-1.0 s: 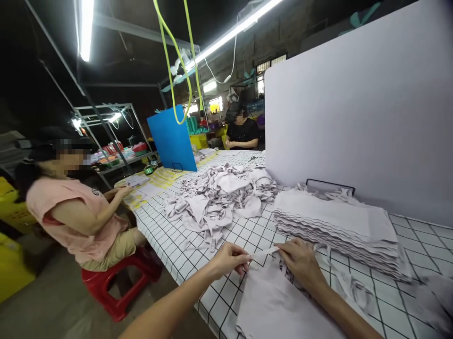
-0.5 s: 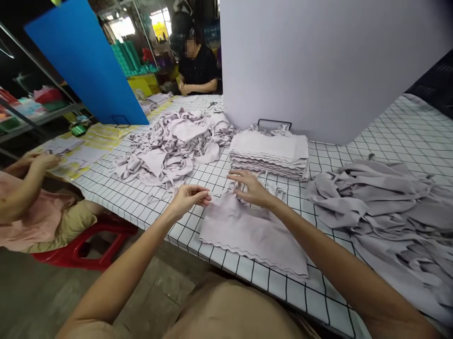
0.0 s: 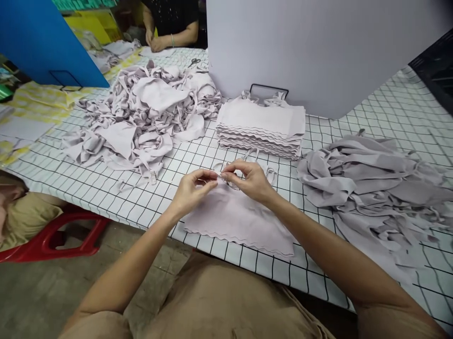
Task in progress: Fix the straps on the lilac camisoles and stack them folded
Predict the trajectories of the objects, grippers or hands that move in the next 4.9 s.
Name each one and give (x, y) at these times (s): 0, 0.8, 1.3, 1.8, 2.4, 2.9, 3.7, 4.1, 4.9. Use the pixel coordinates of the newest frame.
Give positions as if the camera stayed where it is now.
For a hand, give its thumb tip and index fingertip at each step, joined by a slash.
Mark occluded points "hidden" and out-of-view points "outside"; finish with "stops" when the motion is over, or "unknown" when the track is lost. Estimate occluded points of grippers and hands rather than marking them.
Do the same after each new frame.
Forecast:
left hand: (220, 183)/(217, 180) (224, 198)/(220, 199) stops
right hand: (222, 174)/(222, 177) (223, 190)/(225, 194) (221, 192)/(223, 197) (221, 193)/(222, 197) (222, 192)/(222, 197) (220, 192)/(222, 198) (221, 193)/(221, 198) (223, 193)/(225, 201) (223, 164)/(224, 166)

